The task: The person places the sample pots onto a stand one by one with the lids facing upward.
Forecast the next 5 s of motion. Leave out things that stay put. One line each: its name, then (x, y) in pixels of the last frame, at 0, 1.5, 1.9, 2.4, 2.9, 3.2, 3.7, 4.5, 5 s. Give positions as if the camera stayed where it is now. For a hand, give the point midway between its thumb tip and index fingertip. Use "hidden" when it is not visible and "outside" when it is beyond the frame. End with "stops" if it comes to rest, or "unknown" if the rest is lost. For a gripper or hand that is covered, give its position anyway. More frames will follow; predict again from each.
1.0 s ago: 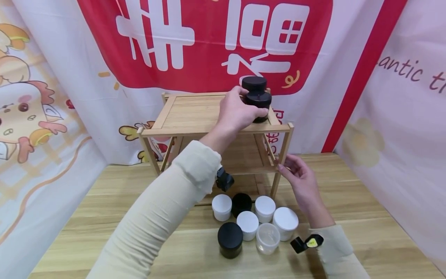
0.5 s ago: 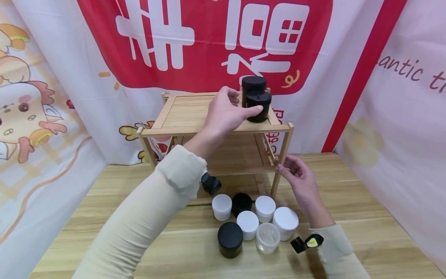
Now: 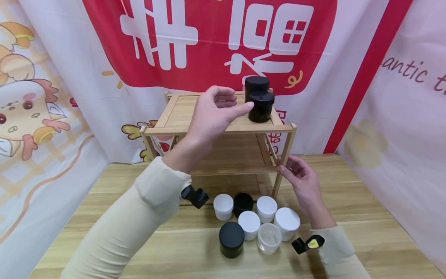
left hand: (240, 98) (232, 174) (224, 190) (216, 197) (215, 198) (217, 201) (220, 203) stops

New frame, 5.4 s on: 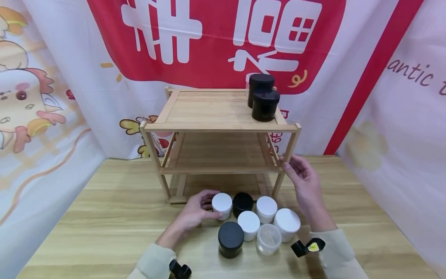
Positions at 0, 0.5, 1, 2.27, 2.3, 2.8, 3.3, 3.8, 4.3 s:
small white pot: (222, 206) (221, 208) (221, 208) (211, 192) (210, 189) (205, 172) (213, 123) (224, 97) (227, 97)
left hand: (218, 203) (218, 205) (218, 205) (207, 189) (207, 188) (203, 169) (209, 117) (219, 90) (224, 88)

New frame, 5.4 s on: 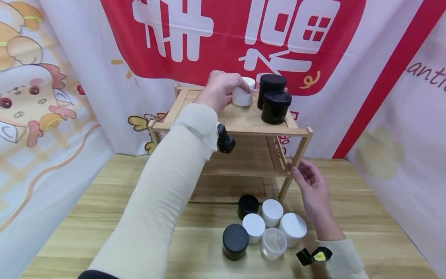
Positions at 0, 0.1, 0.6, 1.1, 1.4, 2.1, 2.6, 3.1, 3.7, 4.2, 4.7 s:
left hand: (238, 83) (239, 83) (243, 82) (241, 80) (241, 81) (241, 82) (238, 84) (233, 77) (240, 103) (242, 169) (231, 210)

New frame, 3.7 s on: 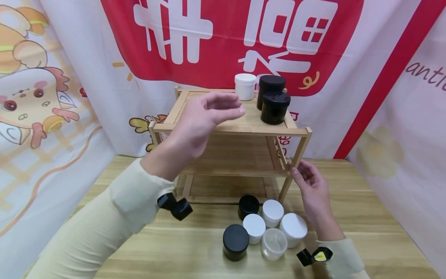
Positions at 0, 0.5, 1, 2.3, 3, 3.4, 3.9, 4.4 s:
left hand: (238, 105) (241, 169) (231, 209) (237, 238) (236, 241) stops

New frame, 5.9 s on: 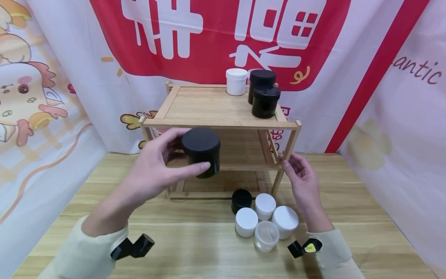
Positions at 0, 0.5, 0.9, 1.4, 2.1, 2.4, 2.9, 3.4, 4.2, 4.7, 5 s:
large black pot: (202, 152) (211, 117) (220, 94) (225, 90) (226, 90) (229, 91) (227, 93) (228, 93) (230, 92) (233, 90) (233, 88)
left hand: (201, 150) (210, 113) (217, 91) (223, 85) (223, 84) (227, 85) (225, 87) (225, 87) (226, 87) stops

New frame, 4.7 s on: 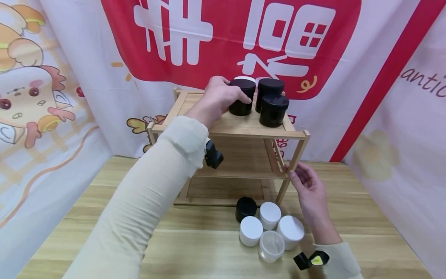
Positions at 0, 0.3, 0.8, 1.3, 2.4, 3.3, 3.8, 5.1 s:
left hand: (237, 93) (237, 92) (239, 93) (239, 93) (233, 84) (240, 138) (236, 186) (235, 207)

